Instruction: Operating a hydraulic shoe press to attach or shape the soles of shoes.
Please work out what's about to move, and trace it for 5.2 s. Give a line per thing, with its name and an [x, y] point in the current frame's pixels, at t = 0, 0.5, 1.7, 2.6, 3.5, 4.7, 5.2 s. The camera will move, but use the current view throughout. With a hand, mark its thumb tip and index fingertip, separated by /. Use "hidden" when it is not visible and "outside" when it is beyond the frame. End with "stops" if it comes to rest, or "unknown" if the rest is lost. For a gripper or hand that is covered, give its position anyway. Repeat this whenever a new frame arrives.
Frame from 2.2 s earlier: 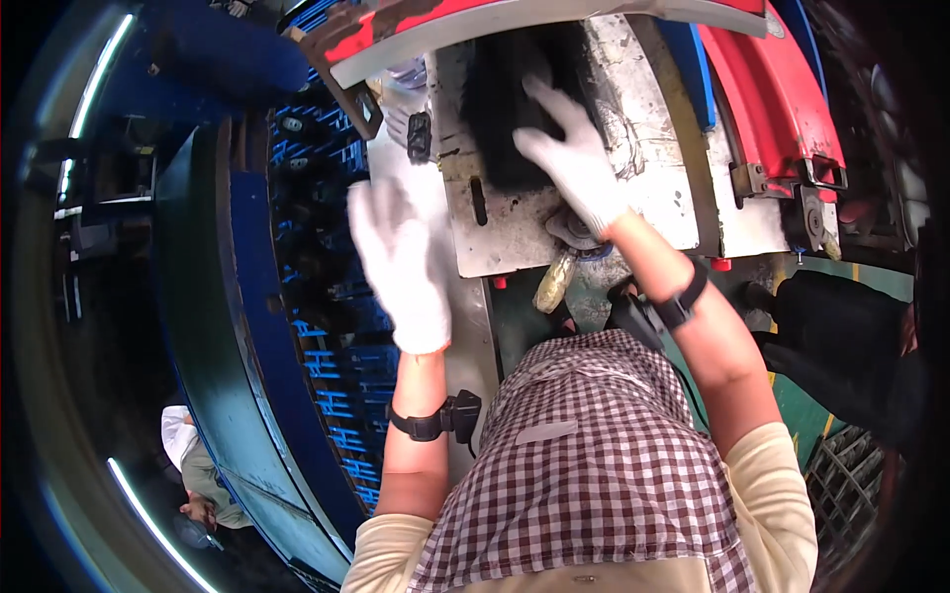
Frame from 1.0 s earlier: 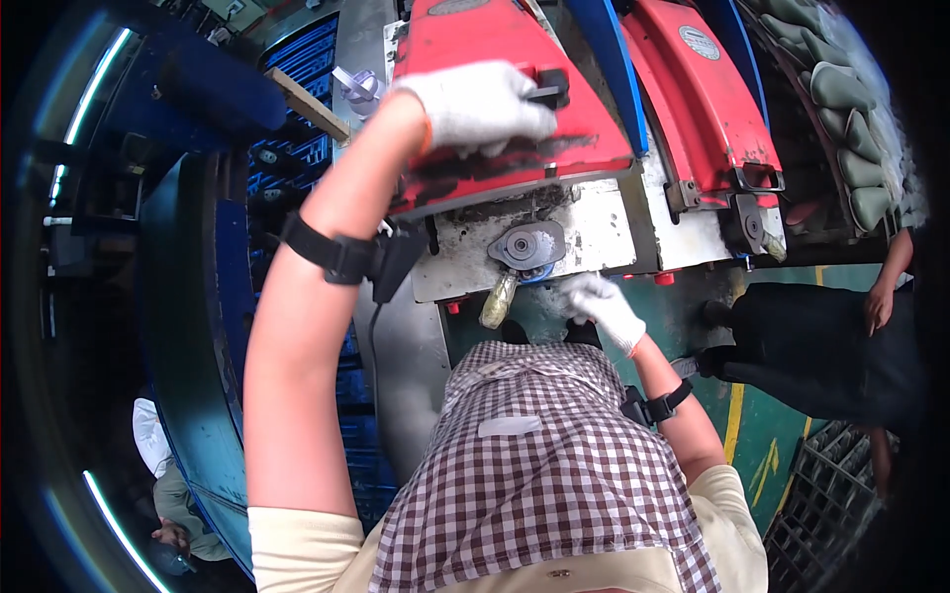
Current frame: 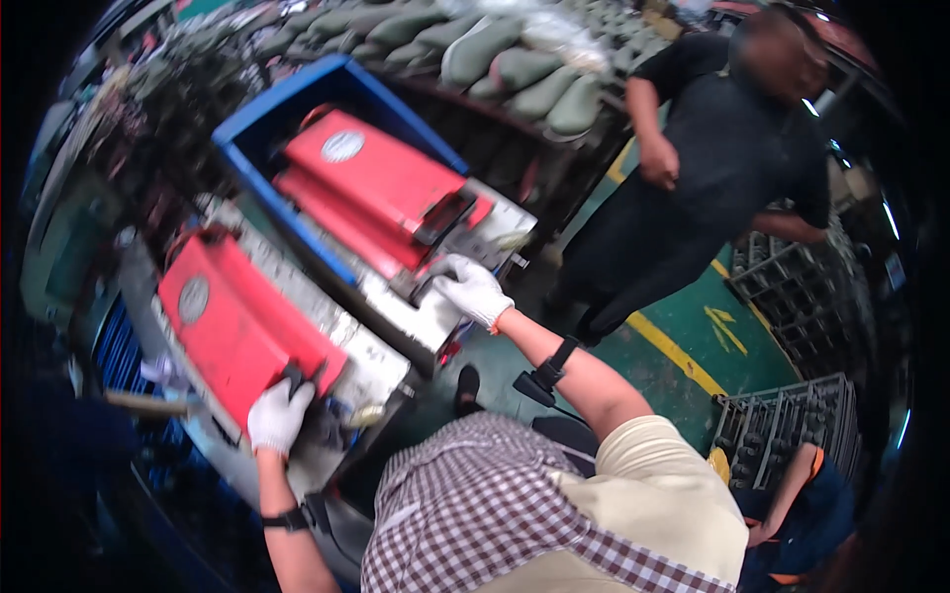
red press lid: [371, 185] [371, 185] [371, 185] [373, 188] [386, 127] hidden hidden
locking lever with brass handle: [344, 412] [344, 412] [344, 412] hidden hidden [348, 402] [362, 392]
locking lever with brass handle: [442, 270] [487, 253] [491, 249] [490, 255] hidden [486, 274] [486, 274]
black shoe: hidden hidden hidden hidden hidden [305, 550] [285, 587]
left hand: [309, 387]/[297, 395] [300, 396]/[289, 397] [312, 388]/[293, 377] [429, 260]/[424, 235] [420, 75]/[405, 51] [307, 554]/[307, 548] [304, 592]/outside
right hand: [438, 281]/[435, 271] [497, 252]/[496, 247] [520, 274]/[520, 267] [494, 259]/[498, 237] [398, 221]/[403, 184] [350, 407]/[329, 393] [363, 400]/[345, 386]

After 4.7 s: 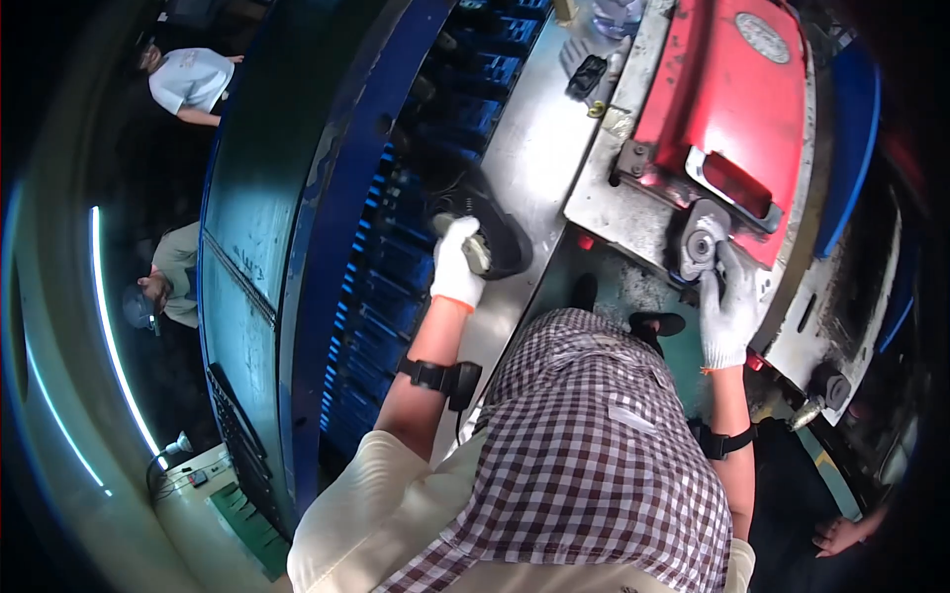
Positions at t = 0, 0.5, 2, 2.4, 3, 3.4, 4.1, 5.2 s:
black shoe: [475, 215] [382, 176] hidden hidden hidden hidden hidden hidden
black shoe: hidden hidden hidden hidden [384, 161] [370, 167] [467, 207] [388, 162]
left hand: [473, 220]/[477, 215] [386, 200]/[360, 206] [461, 219]/[466, 220] [418, 248]/[401, 249] [402, 178]/[385, 202] [393, 177]/[372, 191] [436, 255]/[462, 238] [406, 180]/[375, 185]
right hand: [711, 272]/[723, 244] [715, 282]/[727, 257] [696, 280]/[711, 262] [701, 284]/[713, 270] [702, 293]/[716, 284] stops

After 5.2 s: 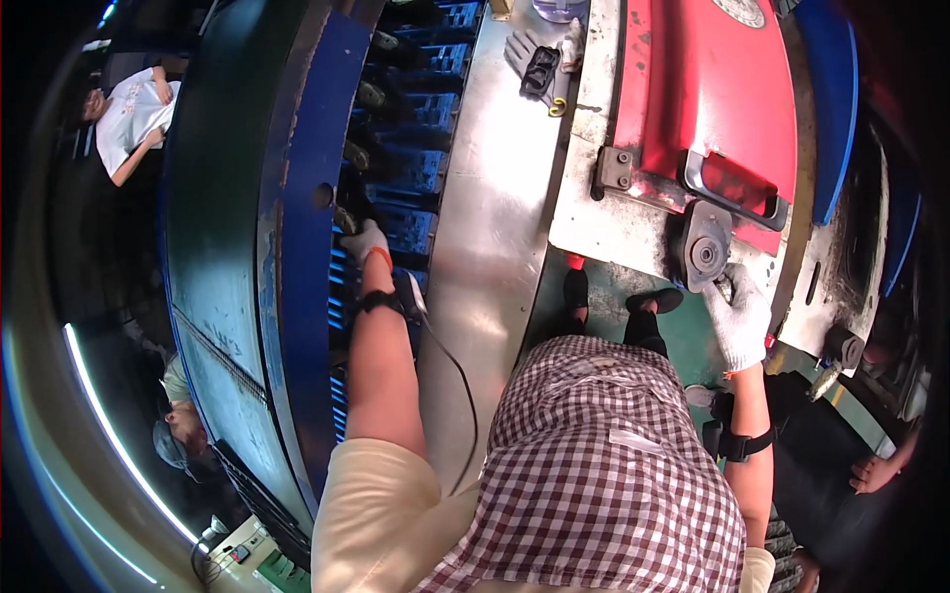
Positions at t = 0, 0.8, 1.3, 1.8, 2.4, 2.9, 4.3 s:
red press lid: [715, 89] [739, 96] [730, 85] [727, 88] [827, 104] [800, 7] [800, 7]
locking lever with brass handle: [712, 270] [707, 275] [696, 280] [680, 295] stops
black shoe: hidden hidden hidden hidden [723, 139] [718, 111] [470, 270]
left hand: [375, 216]/[345, 227] [734, 221]/[724, 203] [738, 220]/[714, 203] [748, 218]/[719, 201] unknown
right hand: [708, 286]/[721, 274] [689, 276]/[699, 277] [670, 272]/[674, 279] [665, 257]/[653, 267] [722, 194]/[731, 185] [753, 129]/[755, 105] [634, 244]/[634, 206]

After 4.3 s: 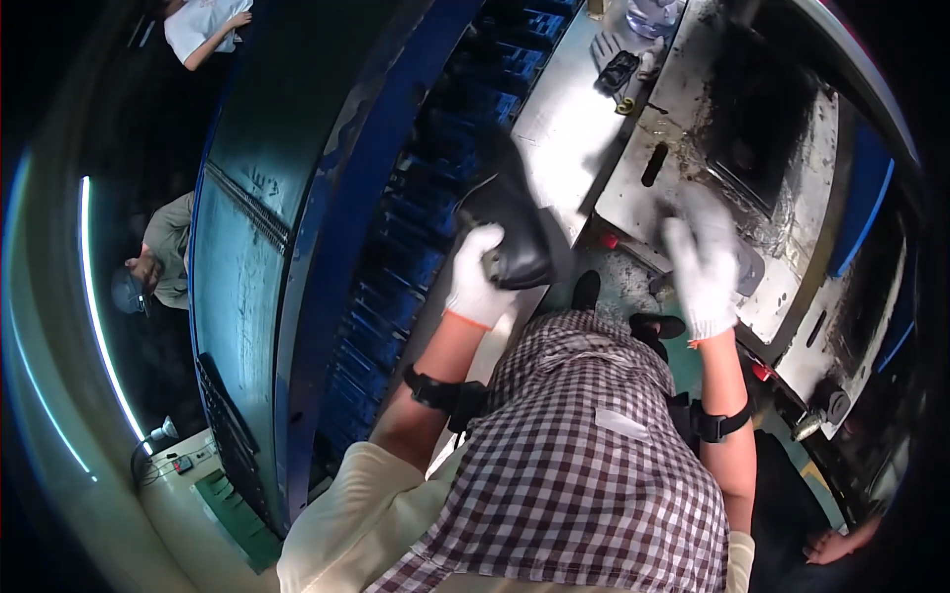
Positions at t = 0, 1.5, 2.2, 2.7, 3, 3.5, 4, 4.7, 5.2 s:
red press lid: [846, 52] [846, 52] [846, 52] hidden [838, 123] [768, 115] [770, 119] [838, 100] [831, 116]
locking lever with brass handle: [720, 274] [720, 274] [720, 274] [720, 274] [720, 274] [713, 278] [701, 287] [706, 289] [743, 287]
black shoe: hidden [394, 279] [815, 152] [796, 128] [812, 175] [812, 175] [812, 175] [812, 175] [778, 156]
left hand: [493, 229]/[512, 209] [391, 298]/[397, 280] [676, 91]/[660, 14] unknown
right hand: [673, 225]/[680, 193] [701, 238]/[707, 228] [757, 135]/[780, 119] [729, 133]/[754, 113] [772, 240]/[776, 229] [693, 298]/[671, 278] [667, 254]/[644, 241] [672, 257]/[641, 247] [774, 170]/[765, 174]

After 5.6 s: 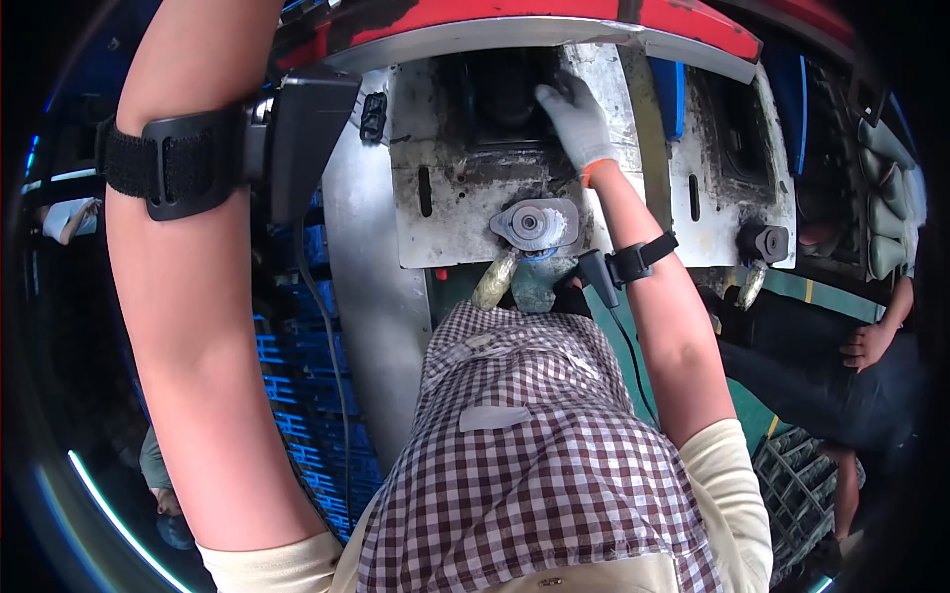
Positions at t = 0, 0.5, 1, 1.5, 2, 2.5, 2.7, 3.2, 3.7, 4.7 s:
red press lid: [520, 21] [514, 17] [528, 49] [505, 55] [469, 73] [437, 121] stops
locking lever with brass handle: [509, 258] [509, 258] [509, 258] [499, 268] [556, 238] [550, 212] [553, 209] [551, 216] [545, 227] hidden
black shoe: hidden hidden hidden hidden hidden hidden hidden hidden [251, 275] [639, 152]
left hand: outside outside [585, 58]/[543, 54] [552, 173]/[525, 159] [555, 177]/[545, 154] [382, 352]/[369, 347] [386, 363]/[375, 359] [345, 311]/[336, 311] [274, 275]/[260, 300] [593, 253]/[573, 178]
right hand: [530, 91]/[553, 70] [478, 103]/[507, 60] [601, 223]/[596, 231] [484, 255]/[461, 254] [583, 217]/[589, 199] [567, 211]/[581, 207] [570, 210]/[585, 205] [569, 213]/[583, 201] [569, 226]/[579, 219] [663, 242]/[678, 159]

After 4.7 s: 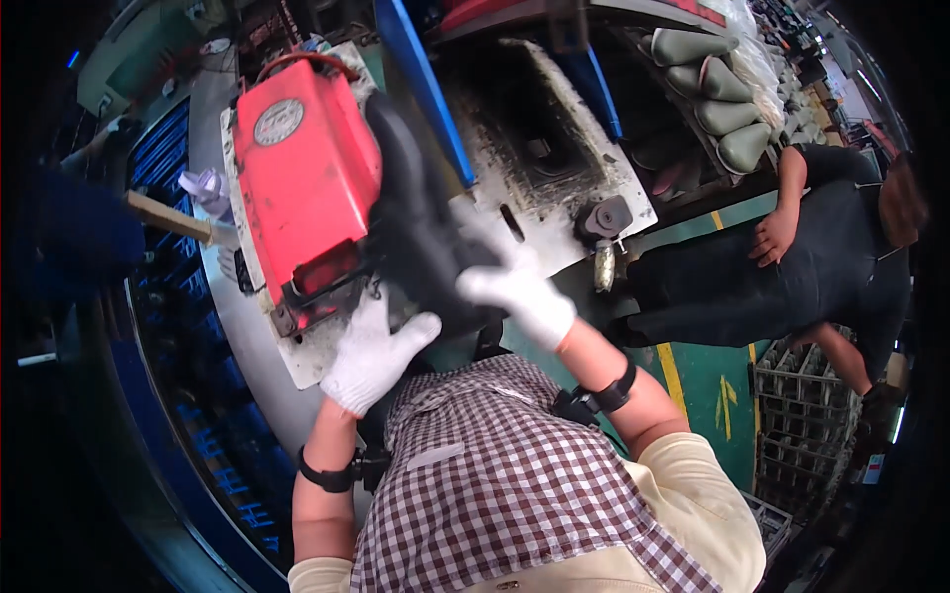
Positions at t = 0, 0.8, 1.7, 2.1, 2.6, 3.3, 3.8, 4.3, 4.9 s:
red press lid: [301, 178] [301, 178] [301, 178] [301, 178] [315, 175] [293, 189] [292, 195] [298, 199] [301, 192]
red press lid: [572, 12] [628, 8] [537, 104] [532, 102] stops
locking lever with brass handle: hidden [400, 305] [400, 305] [400, 305] [400, 305] [381, 320] stops
locking lever with brass handle: [606, 246] [606, 246] [605, 245] [619, 224] stops
black shoe: [420, 222] [541, 109] hidden hidden hidden hidden hidden hidden hidden
left hand: [417, 322]/[384, 267] outside [564, 200]/[587, 180] [560, 203]/[586, 177] [368, 260]/[360, 246] [395, 263]/[375, 260] stops
right hand: [461, 288]/[461, 207] [535, 141]/[542, 107] [613, 253]/[586, 264] [669, 192]/[660, 190] [538, 227]/[536, 228] [406, 325]/[405, 302] stops

